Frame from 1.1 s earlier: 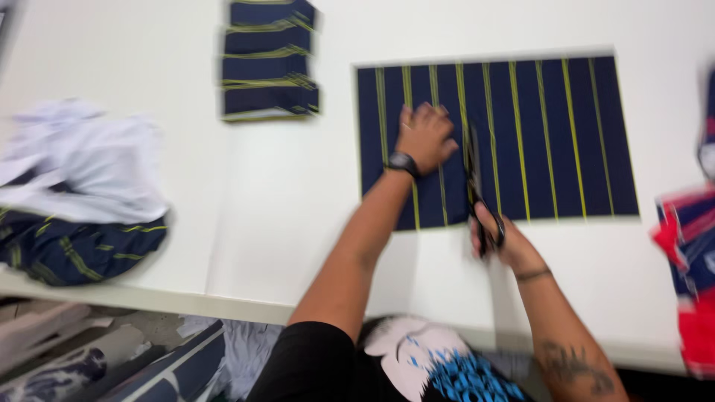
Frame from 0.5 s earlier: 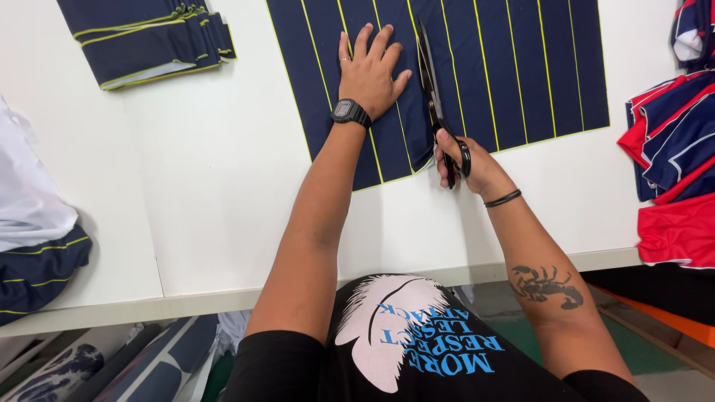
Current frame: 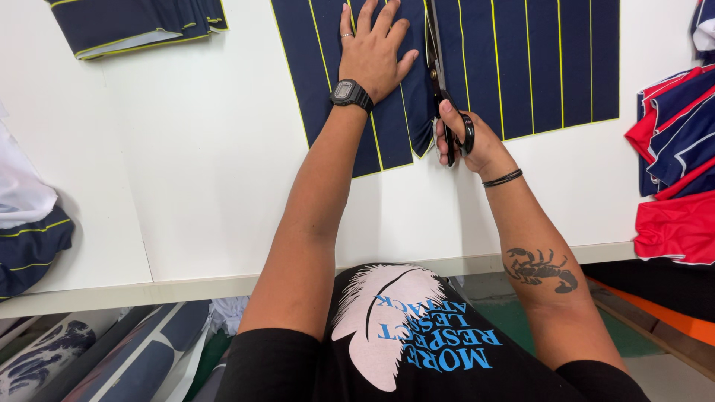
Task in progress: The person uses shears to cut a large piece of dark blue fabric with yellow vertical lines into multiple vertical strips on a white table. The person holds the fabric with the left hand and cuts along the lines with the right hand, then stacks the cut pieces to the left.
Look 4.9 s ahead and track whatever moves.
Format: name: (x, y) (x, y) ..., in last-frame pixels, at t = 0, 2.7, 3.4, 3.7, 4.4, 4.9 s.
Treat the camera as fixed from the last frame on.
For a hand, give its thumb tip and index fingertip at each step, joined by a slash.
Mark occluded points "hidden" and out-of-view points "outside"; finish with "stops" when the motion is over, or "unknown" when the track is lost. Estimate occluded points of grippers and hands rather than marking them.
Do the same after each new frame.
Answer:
black-handled fabric shears: (436, 78) (423, 17) (424, 20) (420, 10) (452, 23) (541, 227)
right hand: (445, 99)/(439, 133) (428, 28)/(425, 76) (418, 35)/(431, 73) (424, 17)/(425, 68) (453, 56)/(448, 90) (505, 257)/(501, 261)

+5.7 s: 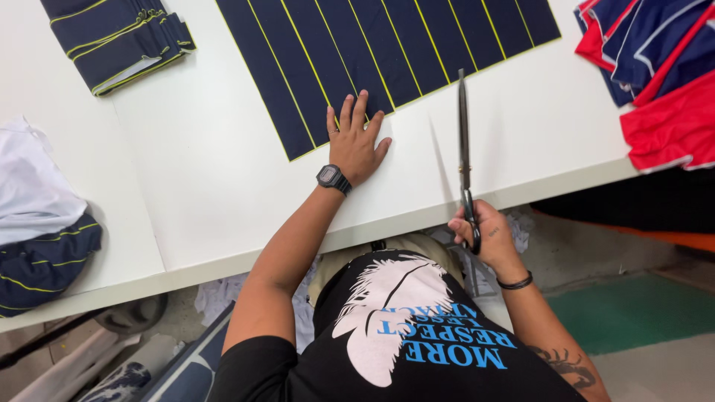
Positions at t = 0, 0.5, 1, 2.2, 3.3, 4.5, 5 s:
black-handled fabric shears: (465, 170) (471, 160) (444, 139) (439, 136) (431, 117) (425, 100) (423, 93)
left hand: (388, 138)/(382, 111) (399, 105)/(397, 96) stops
right hand: (452, 220)/(460, 218) (484, 196)/(477, 211) (455, 171)/(458, 187) (446, 169)/(456, 186) (441, 141)/(446, 165) (436, 125)/(440, 148) (429, 118)/(438, 141)

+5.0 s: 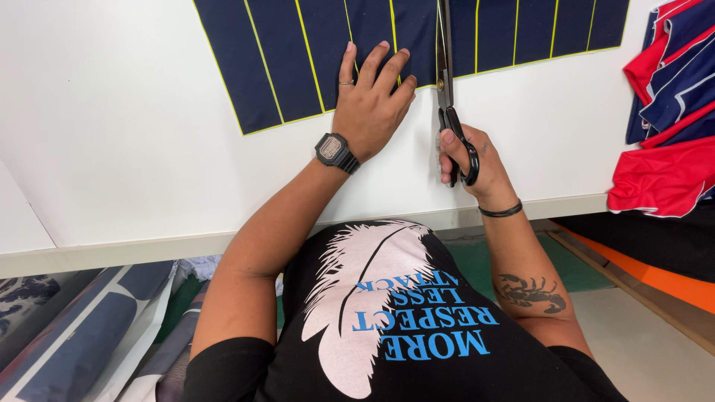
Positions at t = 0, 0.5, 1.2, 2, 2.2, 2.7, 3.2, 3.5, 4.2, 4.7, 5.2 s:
black-handled fabric shears: (445, 87) (445, 87) (449, 80) (444, 51) (443, 55) (442, 53) (441, 55) (441, 53) (439, 12) stops
left hand: (410, 95)/(410, 81) (409, 93)/(409, 81) (418, 8)/outside (421, 15)/outside stops
right hand: (444, 128)/(442, 152) (438, 130)/(445, 152) (460, 128)/(447, 149) (451, 94)/(440, 121) (449, 97)/(438, 124) (449, 94)/(438, 121) (441, 94)/(442, 124) (440, 95)/(441, 122) (448, 50)/(440, 88) (446, 45)/(439, 85) (436, 51)/(445, 87)

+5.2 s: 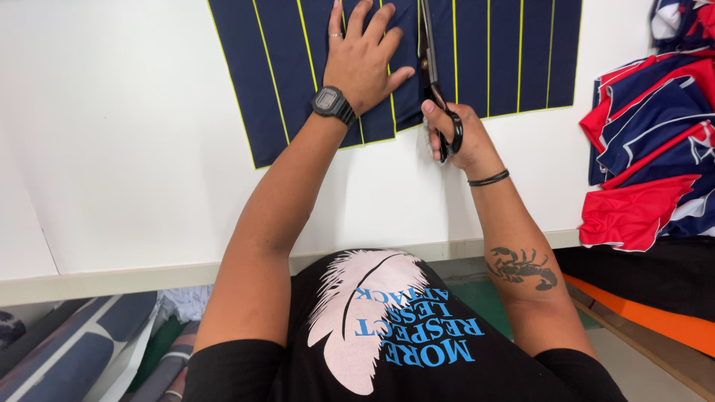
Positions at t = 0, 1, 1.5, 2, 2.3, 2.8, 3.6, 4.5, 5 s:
black-handled fabric shears: (428, 69) (426, 28) (422, 25) (422, 11) outside outside outside outside outside
left hand: (409, 73)/(396, 34) outside outside outside outside outside outside outside outside
right hand: (425, 99)/(433, 128) (435, 55)/(428, 95) (424, 56)/(427, 95) (432, 35)/(423, 82) (430, 15)/(422, 66) (421, 16)/(424, 62) outside/(420, 35) outside/(419, 22) outside/(411, 1)

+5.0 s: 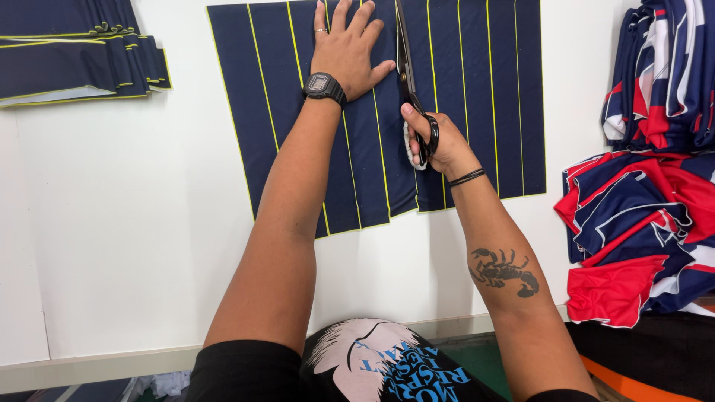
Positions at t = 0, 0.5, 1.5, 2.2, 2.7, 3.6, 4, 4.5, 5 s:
black-handled fabric shears: (406, 80) (470, 238) (473, 297) (455, 281) (448, 263) (447, 265) (446, 265) (447, 246) (446, 245)
right hand: (397, 89)/(402, 127) (450, 285)/(454, 283) (475, 342)/(462, 342) (459, 321)/(455, 327) (451, 305)/(448, 312) (448, 305)/(448, 318) (446, 306)/(448, 320) (454, 287)/(447, 299) (449, 283)/(446, 298)

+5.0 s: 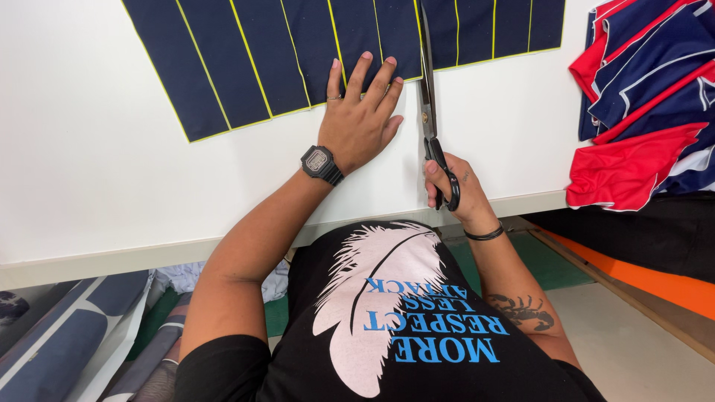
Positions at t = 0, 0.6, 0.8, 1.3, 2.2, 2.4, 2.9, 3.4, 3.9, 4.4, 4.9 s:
black-handled fabric shears: (428, 116) (428, 113) (428, 94) (427, 87) (426, 80) (426, 66) (424, 41) (423, 43) (425, 42) (424, 28) (425, 9)
right hand: (428, 160)/(428, 179) (430, 156)/(426, 175) (434, 138)/(427, 159) (432, 126)/(428, 150) (435, 121)/(427, 145) (434, 108)/(427, 135) (430, 81)/(424, 114) (429, 83)/(423, 114) (420, 85)/(427, 115) (433, 66)/(424, 102) (431, 41)/(424, 82)

